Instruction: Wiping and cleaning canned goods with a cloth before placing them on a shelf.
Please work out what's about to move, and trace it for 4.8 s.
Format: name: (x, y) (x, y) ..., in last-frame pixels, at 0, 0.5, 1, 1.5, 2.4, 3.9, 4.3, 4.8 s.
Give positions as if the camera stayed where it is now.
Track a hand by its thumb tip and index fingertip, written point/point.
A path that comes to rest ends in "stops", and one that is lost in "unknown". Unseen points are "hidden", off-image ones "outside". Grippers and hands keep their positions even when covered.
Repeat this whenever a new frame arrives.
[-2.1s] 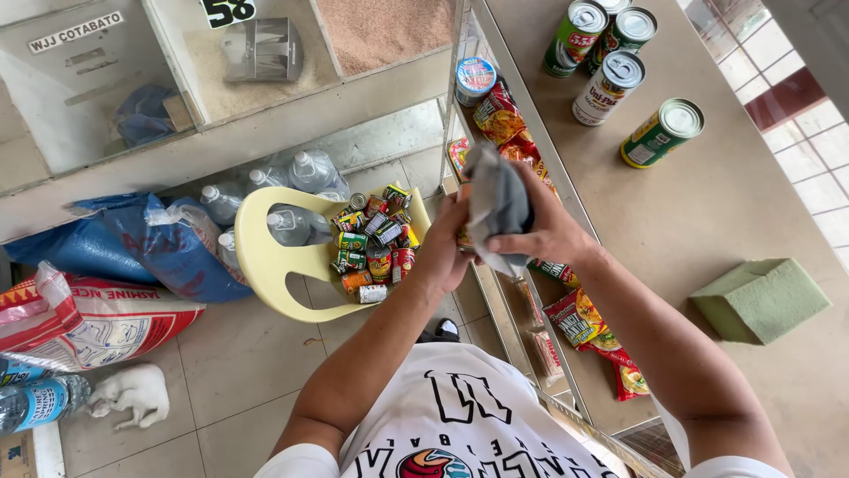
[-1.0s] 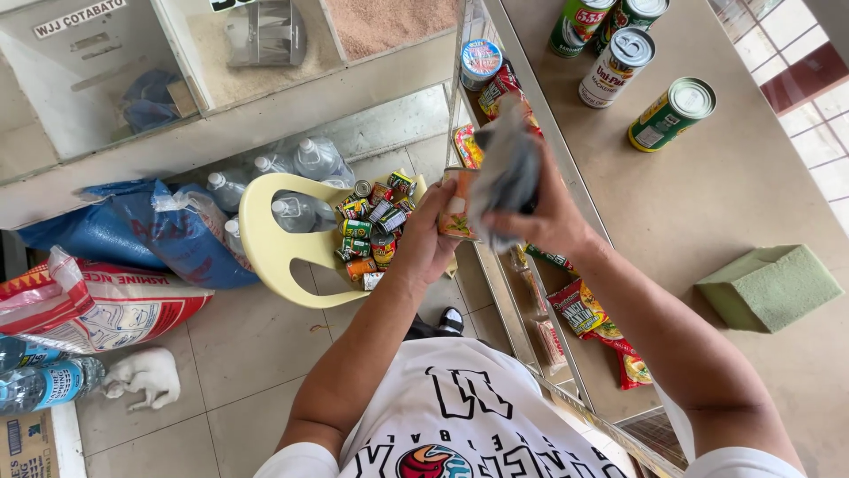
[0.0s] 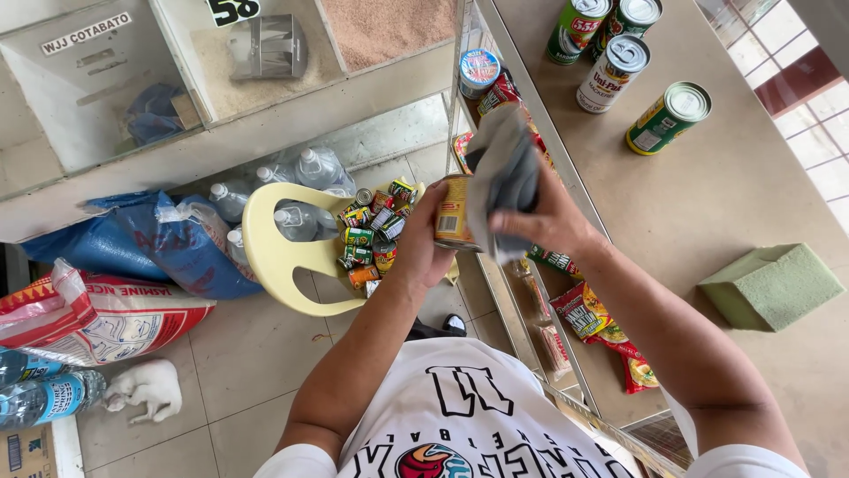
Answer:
gray cleaning cloth: (504, 179) (527, 167) (517, 174) (494, 216) (510, 189) (499, 157) (502, 173) (537, 146)
orange beef loaf can: (456, 212) (468, 208) (462, 196) (460, 198) (457, 243) (448, 209) (460, 202) (476, 203)
left hand: (442, 183)/(456, 178) (447, 179)/(457, 171) (456, 179)/(465, 164) (454, 181)/(463, 171) (428, 222)/(461, 219) (425, 176)/(433, 174) (444, 166)/(452, 168) (468, 174)/(472, 170)
right hand: (479, 236)/(493, 163) (491, 187)/(509, 176) (488, 215)/(512, 151) (474, 256)/(496, 155) (477, 204)/(501, 180) (475, 167)/(488, 147) (481, 202)/(496, 162) (503, 183)/(526, 147)

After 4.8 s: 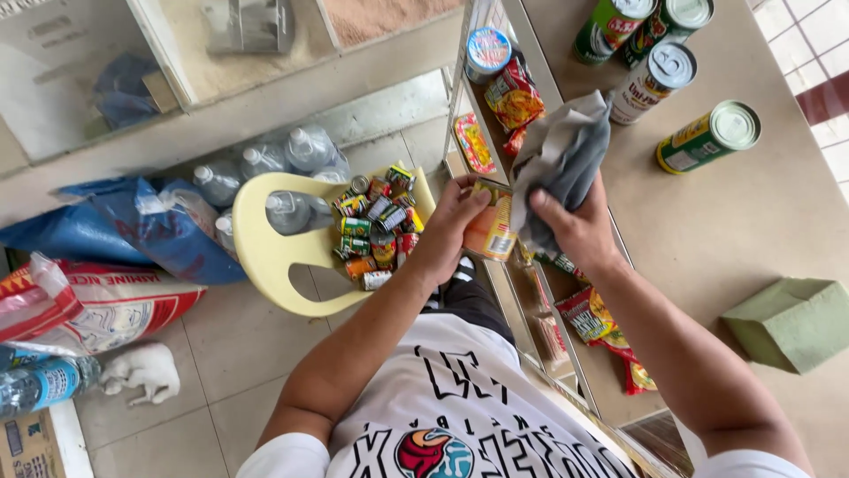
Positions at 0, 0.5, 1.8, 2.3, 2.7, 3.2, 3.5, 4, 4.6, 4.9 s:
gray cleaning cloth: (561, 162) (514, 200) (531, 187) (538, 191) (519, 204) (502, 214) (501, 217) (509, 208) (525, 192) (510, 197)
orange beef loaf can: (490, 220) (468, 207) (479, 219) (481, 214) (475, 219) (411, 227) (338, 187) (448, 273) (468, 211) (463, 203)
left hand: (483, 191)/(485, 182) (461, 177)/(485, 187) (462, 190)/(472, 185) (475, 188)/(481, 175) (486, 221)/(475, 184) (409, 239)/(429, 211) (345, 202)/(338, 167) (455, 273)/(447, 236) (462, 188)/(469, 160) (459, 183)/(469, 156)
right hand: (521, 203)/(547, 161) (493, 258)/(502, 176) (510, 214)/(520, 179) (508, 237)/(519, 189) (493, 240)/(501, 196) (482, 243)/(500, 203) (482, 248)/(501, 203) (487, 234)/(507, 200) (506, 221)/(516, 184) (492, 239)/(507, 181)

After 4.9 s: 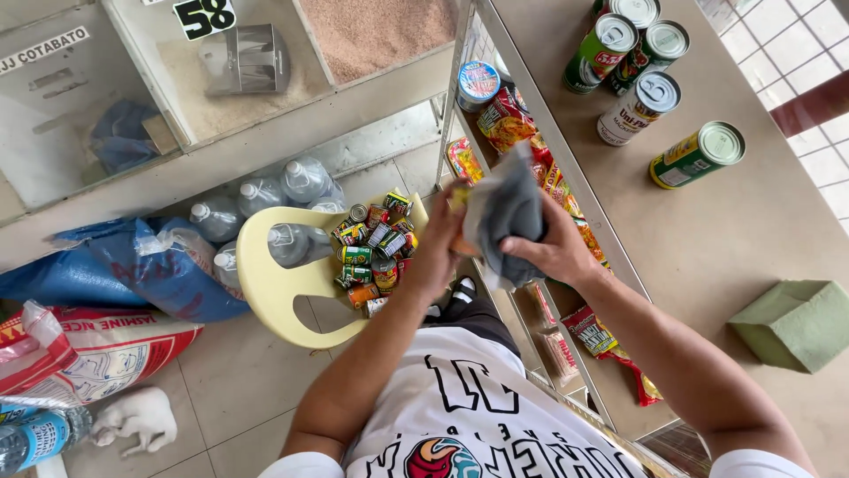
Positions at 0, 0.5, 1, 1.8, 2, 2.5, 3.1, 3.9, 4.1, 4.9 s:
gray cleaning cloth: (505, 212) (515, 204) (527, 193) (532, 189) (510, 209) (532, 195) (526, 203) (501, 222) (491, 224) (522, 194)
orange beef loaf can: (460, 220) (468, 243) (467, 235) (481, 237) (474, 241) (483, 233) (478, 237) (466, 254) (468, 251) (473, 240)
left hand: (457, 201)/(463, 175) (457, 219)/(466, 194) (444, 218)/(463, 207) (463, 224)/(481, 210) (471, 229)/(489, 231) (464, 220)/(485, 226) (456, 221)/(477, 212) (468, 224)/(478, 219) (464, 220)/(474, 222) (461, 218)/(475, 215)
right hand: (491, 254)/(501, 198) (488, 235)/(510, 199) (516, 201)/(522, 182) (499, 227)/(516, 207) (480, 247)/(497, 215) (505, 220)/(514, 209) (494, 244)/(506, 211) (470, 271)/(487, 221) (476, 267)/(495, 210) (483, 244)/(504, 204)

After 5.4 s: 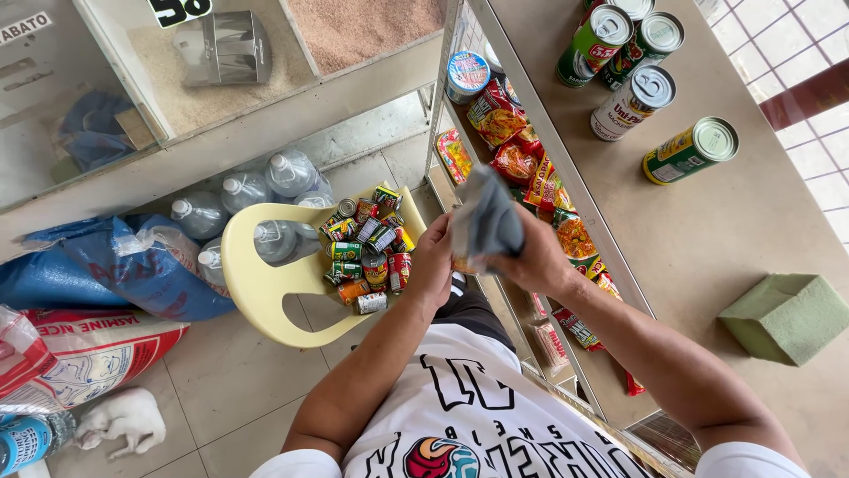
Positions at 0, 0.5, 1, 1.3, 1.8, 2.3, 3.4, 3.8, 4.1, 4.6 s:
gray cleaning cloth: (486, 219) (522, 187) (497, 203) (510, 192) (506, 194) (520, 179) (505, 217) (498, 229) (496, 235) (539, 189)
orange beef loaf can: (459, 259) (473, 243) (461, 234) (467, 232) (482, 256) (479, 245) (475, 258) (465, 250) (461, 248) (486, 250)
left hand: (456, 219)/(467, 215) (472, 220)/(477, 221) (454, 208)/(460, 213) (449, 206)/(466, 212) (471, 222)/(487, 232) (470, 227)/(481, 231) (474, 238)/(478, 229) (460, 219)/(477, 222) (467, 223)/(479, 221) (481, 231)/(485, 223)
right hand: (468, 259)/(484, 226) (491, 221)/(508, 200) (485, 261)/(488, 194) (490, 252)/(495, 183) (489, 236)/(502, 211) (494, 215)/(508, 198) (482, 267)/(498, 206) (485, 275)/(499, 200) (478, 288)/(494, 190) (499, 214)/(531, 177)

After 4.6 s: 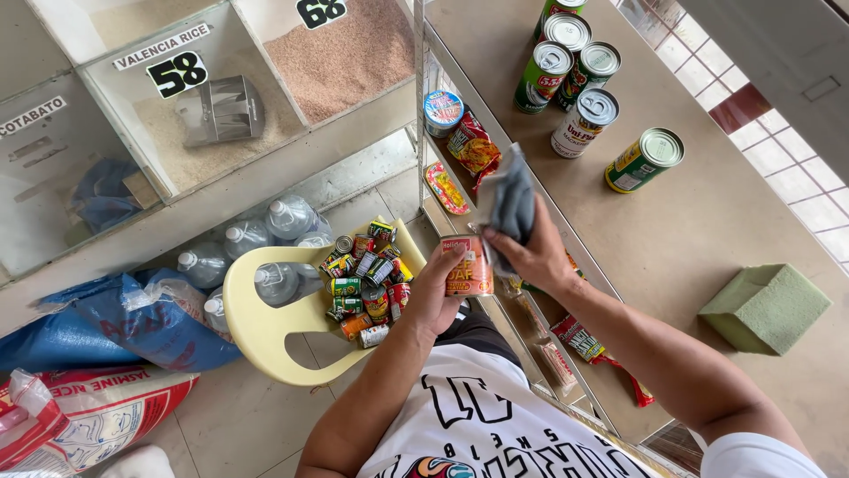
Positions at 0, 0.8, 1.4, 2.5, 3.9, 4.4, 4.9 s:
gray cleaning cloth: (508, 206) (506, 216) (500, 229) (507, 202) (507, 212) (508, 202) (515, 203)
orange beef loaf can: (467, 267) (483, 56) outside outside outside outside hidden
left hand: (459, 250)/(464, 242) (510, 85)/outside outside outside outside outside unknown
right hand: (472, 232)/(500, 195) (483, 255)/(498, 229) (494, 257)/(494, 230) (501, 233)/(492, 204) (499, 246)/(496, 210) (498, 230)/(495, 207) (500, 225)/(504, 203)

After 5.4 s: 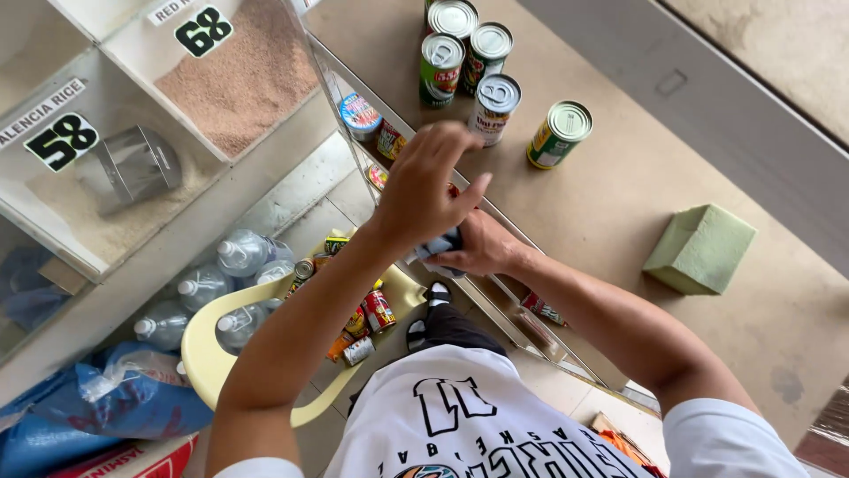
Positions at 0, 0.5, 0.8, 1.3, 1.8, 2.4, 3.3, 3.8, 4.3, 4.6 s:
gray cleaning cloth: (438, 248) (407, 197) (398, 204) (402, 203) (411, 246) (405, 251) (414, 263) (416, 265) (421, 267) (439, 262)
green and yellow can: (558, 134) (558, 134) (570, 136) (516, 216) (325, 275) (547, 194) (564, 173) stops
wide red and white can: (452, 20) (452, 20) (452, 20) (452, 20) (452, 20) (452, 20) (458, 13) (445, 30) (344, 67) (386, 284)
left hand: (484, 174)/(481, 141) (546, 146)/(560, 113) (550, 146)/(568, 117) (529, 216)/(526, 176) (311, 249)/(330, 229) (567, 209)/(559, 147) (475, 13)/outside (465, 19)/(432, 16) (307, 40)/(330, 54) (345, 251)/(371, 256)
right hand: (424, 263)/(432, 222) (435, 255)/(431, 229) (437, 247)/(434, 228) (429, 266)/(426, 245) (404, 286)/(415, 250) (427, 281)/(431, 253) (444, 283)/(439, 248) (445, 290)/(440, 252) (447, 288)/(439, 252) (450, 295)/(443, 251)

